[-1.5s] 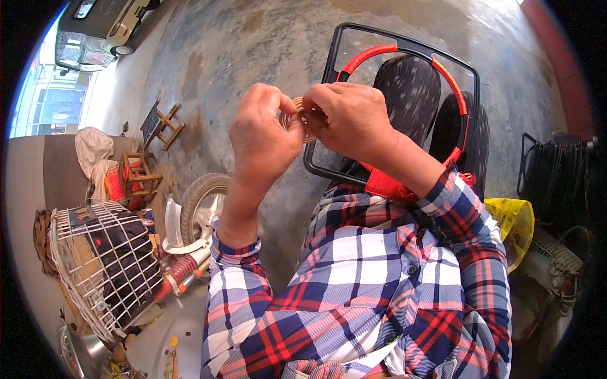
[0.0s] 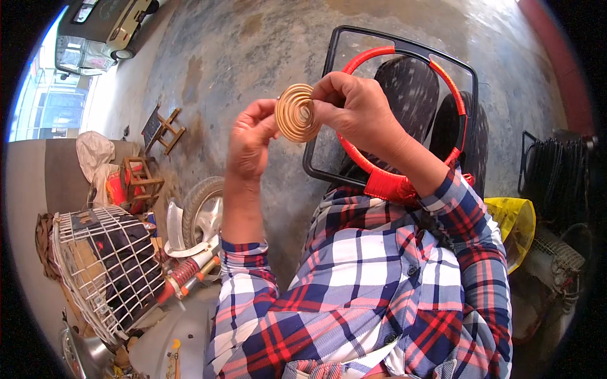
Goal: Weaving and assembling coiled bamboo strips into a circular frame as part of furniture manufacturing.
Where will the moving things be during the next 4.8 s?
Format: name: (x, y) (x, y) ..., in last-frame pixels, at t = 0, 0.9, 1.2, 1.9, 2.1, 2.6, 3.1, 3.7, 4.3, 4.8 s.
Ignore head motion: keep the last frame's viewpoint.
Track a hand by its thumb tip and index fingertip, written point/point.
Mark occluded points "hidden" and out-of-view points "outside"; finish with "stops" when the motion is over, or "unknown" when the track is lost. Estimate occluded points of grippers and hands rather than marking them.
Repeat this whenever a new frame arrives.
tan spiral coil: (299, 114) (299, 116) (300, 120) (300, 124) (298, 124) (302, 123) (302, 124) (304, 126) (308, 128) (310, 127)
left hand: (278, 112)/(280, 101) (291, 124)/(293, 102) (291, 123)/(296, 103) (290, 124)/(301, 104) (288, 123)/(298, 104) (293, 127)/(308, 103) (286, 119)/(304, 102) (287, 117)/(310, 105) (291, 117)/(315, 108) (292, 115)/(315, 109)
right hand: (314, 106)/(317, 100) (314, 107)/(316, 103) (311, 111)/(315, 107) (310, 116)/(315, 110) (310, 116)/(314, 111) (314, 120)/(317, 105) (317, 122)/(321, 109) (320, 124)/(322, 109) (323, 127)/(321, 112) (322, 133)/(322, 113)

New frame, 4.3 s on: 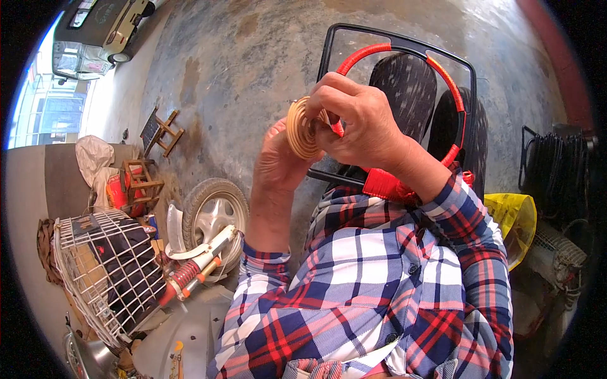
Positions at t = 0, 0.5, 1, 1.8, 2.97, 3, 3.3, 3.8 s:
tan spiral coil: (304, 128) (307, 127) (308, 124) (314, 118) (310, 124) (310, 124) (306, 126) (306, 128)
left hand: (287, 118)/(311, 108) (288, 115)/(311, 108) (285, 119)/(313, 110) (307, 132)/(304, 110) (308, 129)/(304, 114) (308, 129)/(304, 115) (295, 127)/(300, 108) (289, 133)/(302, 110)
right hand: (320, 127)/(317, 112) (319, 132)/(318, 113) (325, 126)/(325, 109) (321, 114)/(325, 105) (317, 122)/(319, 110) stops

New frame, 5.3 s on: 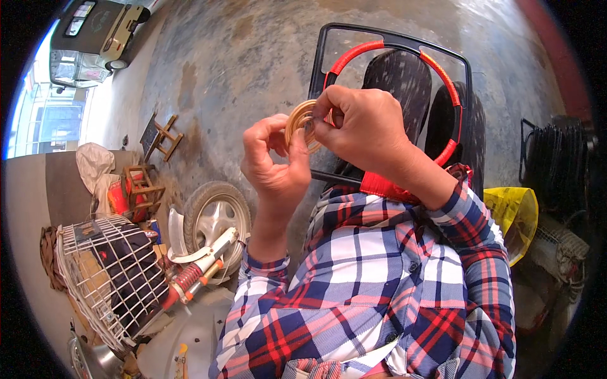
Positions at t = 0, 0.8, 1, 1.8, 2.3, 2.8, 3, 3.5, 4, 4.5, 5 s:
left hand: (301, 132)/(280, 119) (298, 129)/(292, 121) (295, 131)/(293, 123) (304, 130)/(293, 117) (301, 130)/(280, 108) (305, 126)/(289, 106) (299, 125)/(274, 102) (299, 126)/(294, 119) (296, 126)/(292, 121) (298, 121)/(291, 113) (290, 127)/(293, 107)

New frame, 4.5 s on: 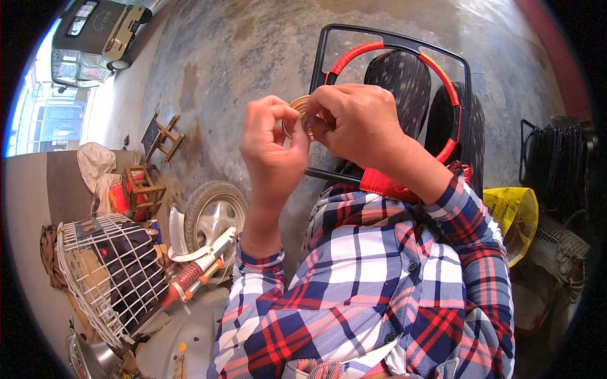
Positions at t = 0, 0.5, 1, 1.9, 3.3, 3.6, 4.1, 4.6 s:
tan spiral coil: (303, 119) (303, 121) (302, 125) (300, 134) (297, 127) stops
left hand: (298, 120)/(291, 112) (290, 126)/(293, 107) (292, 134)/(290, 111) (292, 144)/(286, 127) (295, 131)/(266, 119) (290, 131)/(270, 115) (289, 128)/(273, 111) (251, 147)/(232, 131)
right hand: (316, 120)/(322, 109) (318, 117)/(320, 109) (315, 116)/(319, 113) (313, 125)/(321, 122) (315, 130)/(318, 114) (318, 124)/(323, 114) (316, 127)/(322, 113) (312, 126)/(317, 116)

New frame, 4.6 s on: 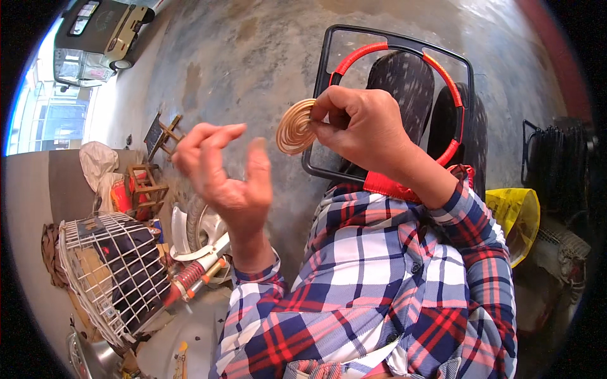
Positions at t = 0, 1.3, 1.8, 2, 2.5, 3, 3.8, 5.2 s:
tan spiral coil: (299, 126) (299, 132) (303, 128) (303, 127) (304, 130) (305, 133) stops
left hand: (256, 145)/(237, 129) (295, 138)/(294, 129) (294, 131)/(300, 122) (296, 131)/(305, 121) (296, 129)/(303, 119) (299, 132)/(307, 125) (300, 137)/(311, 127) (305, 131)/(315, 124)
right hand: (317, 125)/(322, 115) (317, 134)/(320, 120) (317, 127)/(320, 115) (317, 128)/(321, 115) (318, 127)/(322, 117) (319, 133)/(322, 119) (327, 136)/(325, 123) (325, 130)/(328, 121)

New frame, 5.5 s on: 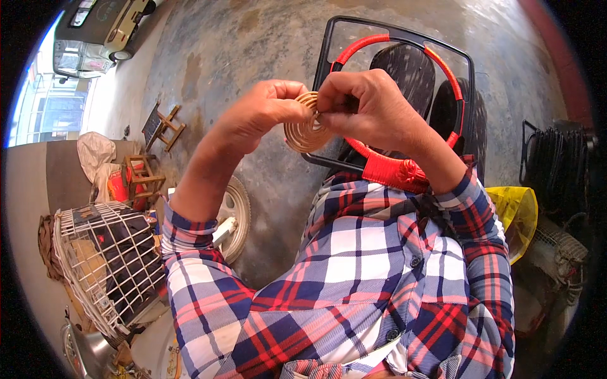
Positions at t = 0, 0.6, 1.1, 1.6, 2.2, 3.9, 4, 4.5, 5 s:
tan spiral coil: (309, 121) (309, 102) (303, 105) (306, 106) (311, 106) (313, 100) stops
left hand: (303, 115)/(315, 111) (296, 119)/(302, 100) (300, 104)/(300, 101) (304, 99)/(304, 97) (302, 97)/(305, 94) (303, 106)/(297, 98) (303, 107)/(301, 103) (302, 107)/(301, 103) (304, 109)/(306, 103)
right hand: (327, 117)/(330, 109) (322, 97)/(327, 94) (321, 109)/(327, 103) (324, 112)/(331, 98) (326, 113)/(331, 102) (329, 103)/(333, 99) (327, 105)/(333, 99) (324, 108)/(332, 100) (327, 107)/(337, 101)

